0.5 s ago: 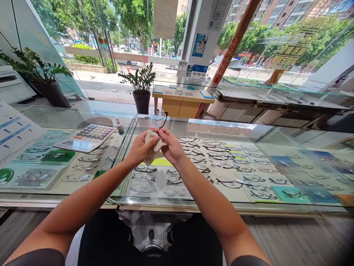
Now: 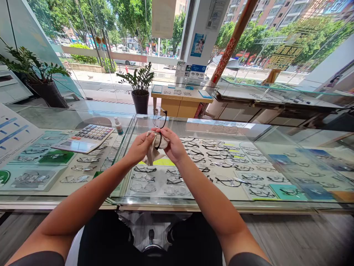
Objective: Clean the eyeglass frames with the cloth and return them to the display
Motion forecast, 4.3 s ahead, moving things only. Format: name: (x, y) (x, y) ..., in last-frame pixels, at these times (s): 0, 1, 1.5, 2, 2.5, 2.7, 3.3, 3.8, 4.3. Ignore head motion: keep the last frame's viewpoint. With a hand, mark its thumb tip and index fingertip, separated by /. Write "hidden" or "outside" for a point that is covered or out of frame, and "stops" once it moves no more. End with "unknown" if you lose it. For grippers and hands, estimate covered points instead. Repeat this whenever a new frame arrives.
black half-rim eyeglasses: (160, 129) (158, 130) (162, 130) (158, 131) (161, 131) (158, 131) (163, 127) (154, 137) (155, 137)
beige cleaning cloth: (154, 147) (152, 149) (153, 150) (152, 150) (153, 150) (152, 149) (152, 144) (147, 143) (147, 146)
left hand: (157, 134)/(160, 139) (156, 133)/(157, 136) (164, 144)/(163, 139) (157, 132)/(158, 136) (163, 145)/(162, 139) (161, 141)/(159, 141) (148, 126)/(154, 134) (144, 123)/(149, 130) (152, 136)/(152, 132)
right hand: (160, 129)/(159, 133) (156, 131)/(156, 134) (160, 128)/(161, 133) (156, 130)/(158, 134) (160, 129)/(161, 134) (157, 131)/(157, 135) (165, 127)/(164, 131) (153, 137)/(154, 140) (155, 135)/(155, 139)

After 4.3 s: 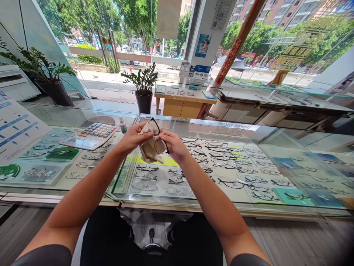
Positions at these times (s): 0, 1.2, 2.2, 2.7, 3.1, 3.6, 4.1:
left hand: (155, 135)/(156, 131) (158, 134)/(153, 132) (158, 133)/(158, 132) (157, 133)/(153, 134) (150, 126)/(152, 135) (159, 135)/(151, 133) (154, 128)/(157, 126)

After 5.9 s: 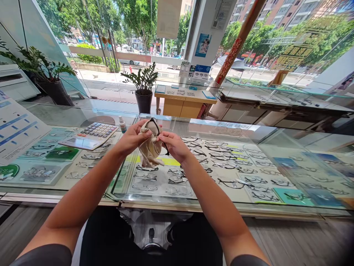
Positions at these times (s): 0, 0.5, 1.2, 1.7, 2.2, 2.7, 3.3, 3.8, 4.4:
black half-rim eyeglasses: (158, 136) (154, 140) (170, 125) (171, 126) (171, 127) (163, 135) (161, 123) (174, 77) (173, 76)
beige cleaning cloth: (150, 146) (147, 147) (142, 149) (145, 159) stops
left hand: (154, 133)/(156, 126) (152, 125)/(150, 131) (142, 117)/(142, 126) (154, 148)/(157, 150) (155, 144)/(157, 143) (158, 138)/(156, 118) (159, 132)/(147, 110) (167, 91)/(134, 53) (164, 95)/(139, 65)
right hand: (158, 136)/(157, 141) (153, 140)/(151, 146) (171, 125)/(171, 131) (173, 125)/(173, 132) (172, 126)/(172, 132) (164, 135)/(166, 142) (171, 128)/(167, 121) (183, 101)/(204, 62) (183, 96)/(200, 70)

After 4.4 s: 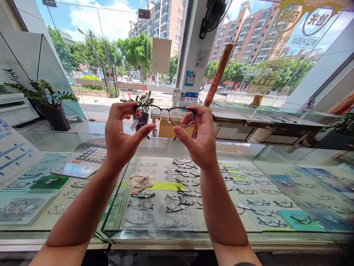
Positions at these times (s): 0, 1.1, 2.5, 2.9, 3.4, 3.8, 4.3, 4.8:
black half-rim eyeglasses: (165, 114) (165, 112) (164, 111) (162, 109) (159, 109) (159, 111) (157, 110) (156, 112)
left hand: (157, 128)/(138, 106) (154, 121)/(140, 103) (154, 122)/(138, 103) (152, 120)/(138, 99) (153, 120)/(133, 98) (154, 124)/(129, 100) stops
right hand: (173, 129)/(185, 109) (178, 124)/(185, 106) (178, 124)/(183, 107) (178, 123)/(186, 99) (174, 124)/(181, 101) (175, 124)/(181, 101) (174, 125)/(181, 103) (188, 119)/(185, 105)

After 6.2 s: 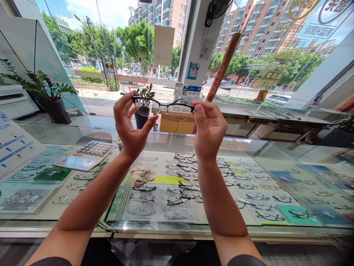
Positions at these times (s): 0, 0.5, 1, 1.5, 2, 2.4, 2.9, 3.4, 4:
black half-rim eyeglasses: (163, 109) (165, 109) (166, 110) (166, 110) (167, 110) (164, 108) (163, 109) (169, 125) (169, 121)
left hand: (159, 122)/(132, 95) (160, 121)/(137, 97) (160, 121)/(139, 97) (161, 123)/(137, 99) (162, 123)/(140, 97) (158, 120)/(138, 92) (157, 120)/(139, 92) (167, 131)/(161, 99) (162, 123)/(154, 97)
right hand: (197, 106)/(191, 103) (197, 105)/(194, 108) (197, 105)/(195, 109) (200, 106)/(192, 102) (201, 104)/(194, 104) (191, 107)/(190, 106) (189, 108)/(186, 109) (170, 123)/(169, 126) (169, 121)/(168, 123)

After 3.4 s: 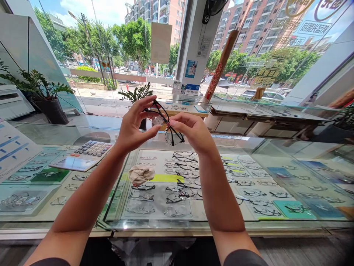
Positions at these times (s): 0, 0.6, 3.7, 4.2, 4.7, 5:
black half-rim eyeglasses: (166, 123) (166, 120) (226, 158) (158, 145) (154, 150) (155, 151)
left hand: (164, 130)/(157, 97) (159, 121)/(150, 96) (223, 159)/(218, 161) (162, 144)/(157, 146) (154, 150)/(153, 152) (156, 152)/(154, 154)

